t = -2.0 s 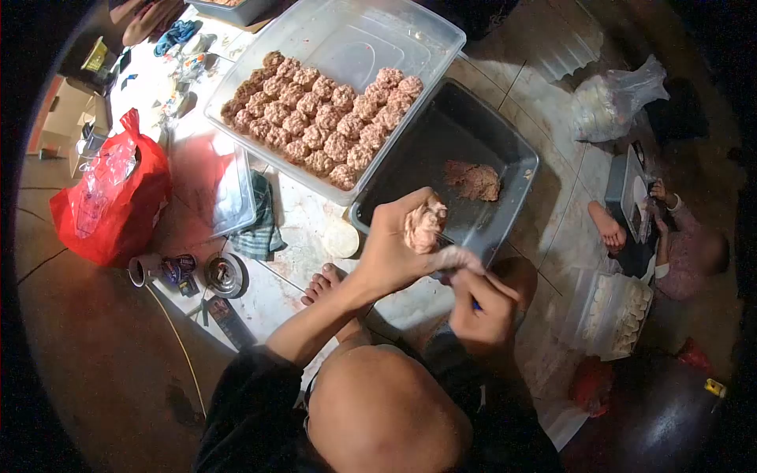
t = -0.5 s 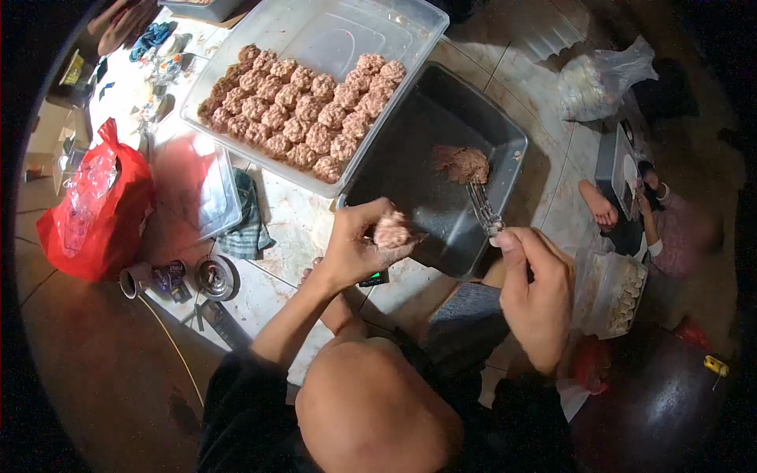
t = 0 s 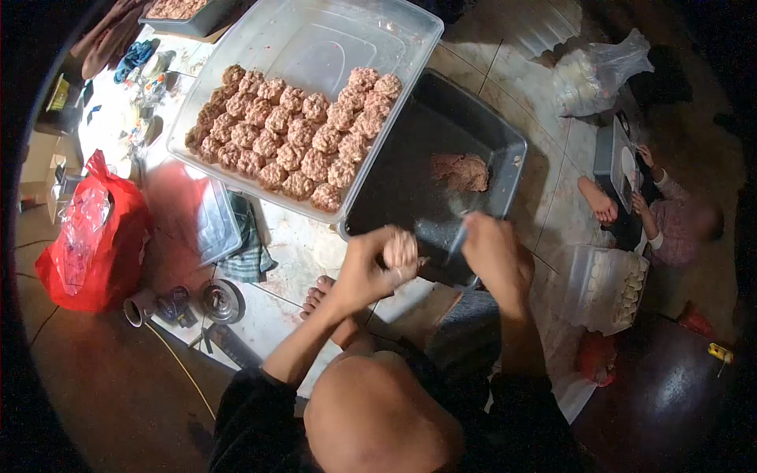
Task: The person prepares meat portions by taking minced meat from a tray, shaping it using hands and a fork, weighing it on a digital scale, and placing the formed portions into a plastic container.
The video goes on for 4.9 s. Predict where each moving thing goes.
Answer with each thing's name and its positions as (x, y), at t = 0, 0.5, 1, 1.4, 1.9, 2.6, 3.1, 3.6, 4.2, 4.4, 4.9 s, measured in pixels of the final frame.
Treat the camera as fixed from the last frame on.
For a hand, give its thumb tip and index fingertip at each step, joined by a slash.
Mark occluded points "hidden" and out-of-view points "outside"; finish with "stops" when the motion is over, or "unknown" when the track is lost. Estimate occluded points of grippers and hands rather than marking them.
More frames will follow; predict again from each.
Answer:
blue-handled metal fork: (457, 236) (457, 224) (452, 268) (442, 267) (431, 245) (423, 228) (423, 228) (423, 228) (431, 221) (434, 219) (444, 211)
minced meat dumpling: (400, 250) (362, 244) (414, 248) (413, 257) (419, 264) (366, 110) (330, 87) stops
round dumpling wrapper: hidden hidden hidden hidden hidden hidden (332, 247) (305, 274) (378, 246) (377, 244) (374, 230)
left hand: (418, 266)/(406, 250) (392, 246)/(376, 241) (432, 272)/(418, 252) (422, 267)/(416, 252) (450, 279)/(423, 277) (337, 266)/(331, 263) (334, 274)/(335, 252) (282, 261)/(294, 253) (373, 225)/(383, 222) (371, 224)/(382, 221) (364, 210)/(374, 200)
right hand: (469, 226)/(470, 229) (468, 230)/(470, 237) (475, 286)/(479, 284) (470, 293)/(472, 290) (432, 224)/(433, 220) (335, 125)/(344, 94) (266, 59)/(320, 71) (452, 163)/(468, 165) (455, 194)/(456, 193) (442, 200)/(446, 197) (451, 227)/(444, 236)

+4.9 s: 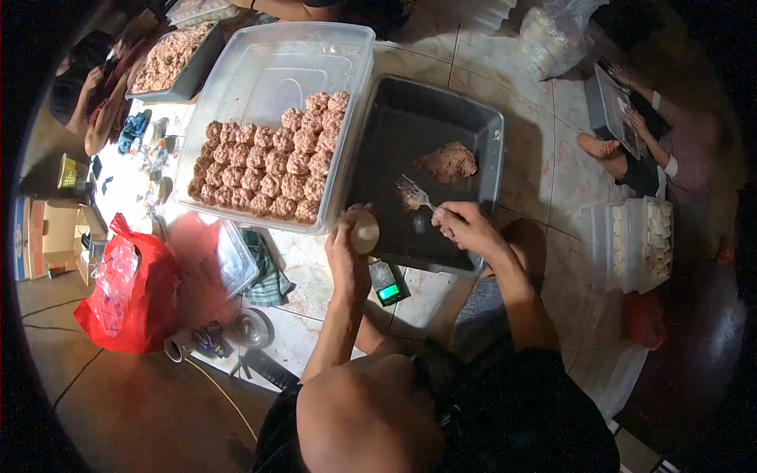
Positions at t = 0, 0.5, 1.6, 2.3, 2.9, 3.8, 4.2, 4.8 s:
blue-handled metal fork: (426, 201) (435, 220) (404, 236) (408, 244) (417, 193) (445, 260) (458, 245) (478, 216)
round dumpling wrapper: (363, 233) (362, 246) (380, 215) (383, 235) (414, 253) (358, 256) (376, 237) (359, 224)
left hand: (348, 216)/(359, 207) (346, 231)/(358, 224) (332, 212)/(377, 195) (340, 218)/(386, 213) (432, 272)/(421, 241) (410, 255)/(370, 221) (413, 247)/(394, 214) (404, 234)/(380, 233)
right hand: (437, 214)/(434, 225) (449, 228)/(447, 220) (421, 253)/(420, 246) (425, 256)/(420, 246) (436, 217)/(439, 212) (465, 262)/(457, 261) (473, 261)/(465, 253) (490, 241)/(484, 240)

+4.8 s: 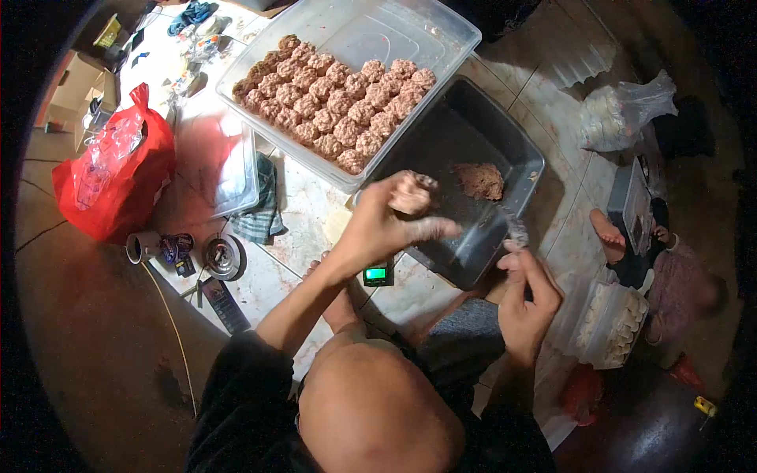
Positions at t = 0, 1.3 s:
blue-handled metal fork: (517, 235) (437, 234)
round dumpling wrapper: (409, 195) (407, 216)
left hand: (447, 222)/(426, 212) (413, 226)/(409, 203)
right hand: (516, 261)/(511, 258) (459, 254)/(464, 253)

